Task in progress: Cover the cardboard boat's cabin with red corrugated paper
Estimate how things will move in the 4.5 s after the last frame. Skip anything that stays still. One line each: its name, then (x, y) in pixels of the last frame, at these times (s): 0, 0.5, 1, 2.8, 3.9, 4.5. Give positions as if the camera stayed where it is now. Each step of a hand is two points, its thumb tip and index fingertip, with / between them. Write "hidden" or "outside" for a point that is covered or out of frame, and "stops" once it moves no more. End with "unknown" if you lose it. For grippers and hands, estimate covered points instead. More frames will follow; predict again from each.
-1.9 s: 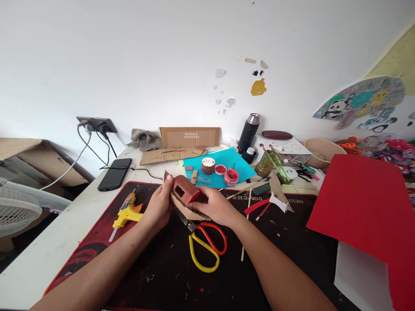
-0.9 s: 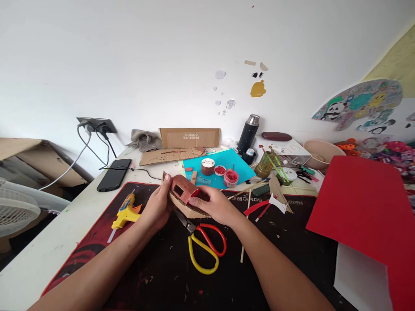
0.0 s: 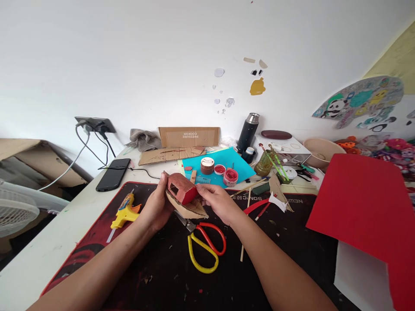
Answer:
cardboard boat with red cabin: (184, 195) (182, 193) (185, 195) (186, 186) (170, 183) (148, 170)
left hand: (167, 173)/(182, 180) (165, 170)/(184, 178) (168, 173)/(180, 177) (161, 175)/(167, 162) (180, 191)/(169, 166) (158, 173)/(157, 154)
right hand: (194, 184)/(187, 193) (195, 184)/(190, 194) (193, 185)/(186, 191) (195, 184)/(189, 189) (204, 175)/(193, 182) (193, 244)/(196, 223)

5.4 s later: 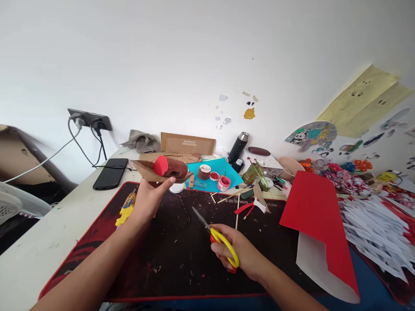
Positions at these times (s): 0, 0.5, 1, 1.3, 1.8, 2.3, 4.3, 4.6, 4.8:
cardboard boat with red cabin: (164, 170) (156, 169) (152, 166) (154, 168) (153, 173) (157, 175) hidden (154, 172) (154, 172)
scissors with red and yellow handles: (216, 238) (205, 194) (197, 180) (198, 185) (192, 194) (190, 195) (194, 193) stops
left hand: (178, 174)/(170, 158) (175, 171)/(167, 164) (166, 166)/(165, 163) (174, 169)/(163, 164) (174, 179)/(148, 165) (178, 180)/(150, 168) unknown
right hand: (208, 244)/(206, 229) (202, 190)/(196, 190) (199, 174)/(185, 174) (195, 179)/(184, 183) (180, 193)/(177, 192) (179, 196)/(175, 193) (182, 191)/(179, 192) (184, 191)/(179, 190) (185, 193)/(178, 192)

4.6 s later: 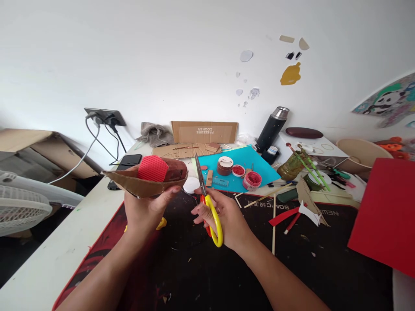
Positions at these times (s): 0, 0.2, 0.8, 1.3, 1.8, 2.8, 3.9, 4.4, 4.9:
cardboard boat with red cabin: (153, 175) (153, 175) (158, 179) (161, 179) (163, 178) (161, 170) (161, 180) stops
left hand: (181, 181)/(158, 175) (180, 181)/(158, 175) (184, 186)/(158, 175) (185, 188)/(162, 183) (189, 188)/(164, 184) (180, 176)/(163, 161) (193, 191)/(149, 172) (196, 194)/(156, 174) (193, 192)/(154, 172)
right hand: (191, 204)/(191, 195) (192, 208)/(190, 197) (190, 206)/(192, 205) (189, 206)/(192, 206) (189, 205)/(192, 206) (202, 192)/(194, 199) (186, 203)/(193, 211) stops

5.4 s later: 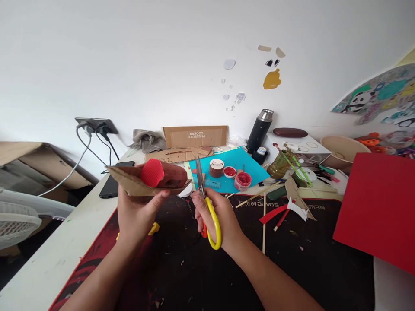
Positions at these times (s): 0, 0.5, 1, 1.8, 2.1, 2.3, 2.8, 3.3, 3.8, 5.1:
cardboard boat with red cabin: (152, 178) (145, 170) (153, 175) (160, 179) (162, 180) (164, 181) (164, 181) (154, 176) (151, 174) (162, 181)
scissors with red and yellow handles: (206, 205) (204, 206) (202, 209) (201, 210) (202, 209) (201, 209) (201, 209) (204, 209) (203, 208) (202, 212)
left hand: (172, 186)/(150, 169) (159, 181)/(144, 164) (163, 186)/(149, 166) (175, 194)/(156, 168) (175, 195)/(155, 166) (176, 195)/(156, 169) (173, 195)/(155, 165) (165, 187)/(149, 166) (157, 187)/(144, 176) (174, 198)/(158, 168)
right hand: (191, 194)/(192, 203) (186, 207)/(187, 197) (184, 202)/(190, 212) (181, 204)/(188, 214) (182, 204)/(191, 216) (181, 204)/(191, 215) (181, 203)/(194, 216) (182, 203)/(190, 211) (184, 213)/(188, 197) (180, 205)/(193, 216)

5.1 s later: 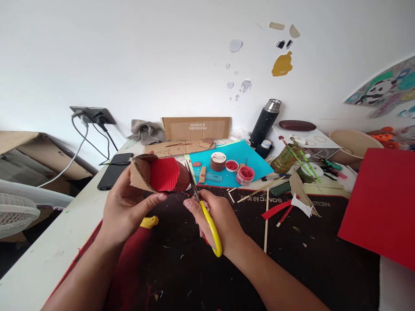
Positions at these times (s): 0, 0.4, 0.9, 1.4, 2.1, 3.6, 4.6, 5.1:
cardboard boat with red cabin: (160, 175) (161, 175) (156, 171) (145, 167) (153, 170) hidden (134, 172) (145, 181)
left hand: (173, 193)/(155, 161) (172, 192)/(155, 160) (161, 187)/(151, 172) (149, 181)/(143, 166) (155, 190)/(147, 170) unknown
right hand: (179, 200)/(193, 211) (179, 199)/(192, 211) (180, 201)/(194, 212) (189, 202)/(189, 191) (183, 198)/(193, 209) (181, 201)/(195, 211) (206, 189)/(184, 201) (188, 195)/(192, 208)

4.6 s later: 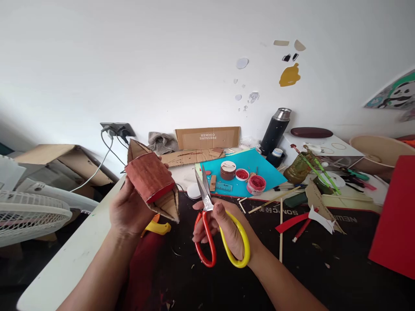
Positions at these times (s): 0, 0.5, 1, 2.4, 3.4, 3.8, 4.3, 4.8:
cardboard boat with red cabin: (151, 180) (161, 189) (163, 204) (164, 204) (180, 192) (190, 201) (191, 200) (191, 198)
scissors with red and yellow handles: (213, 219) (216, 216) (214, 218) (212, 223) (221, 211) stops
left hand: (131, 171)/(152, 163) (163, 203)/(155, 169) (154, 213)/(159, 181) (156, 211)/(163, 181) (169, 184)/(180, 180) (178, 187)/(191, 187) (180, 185)/(190, 187) (182, 183)/(190, 185)
right hand: (215, 198)/(195, 208) (199, 203)/(203, 216) (189, 218)/(202, 219) (189, 220)/(204, 226) (201, 201)/(210, 209) (202, 200)/(212, 214) (207, 194)/(212, 213) (207, 195)/(211, 214)

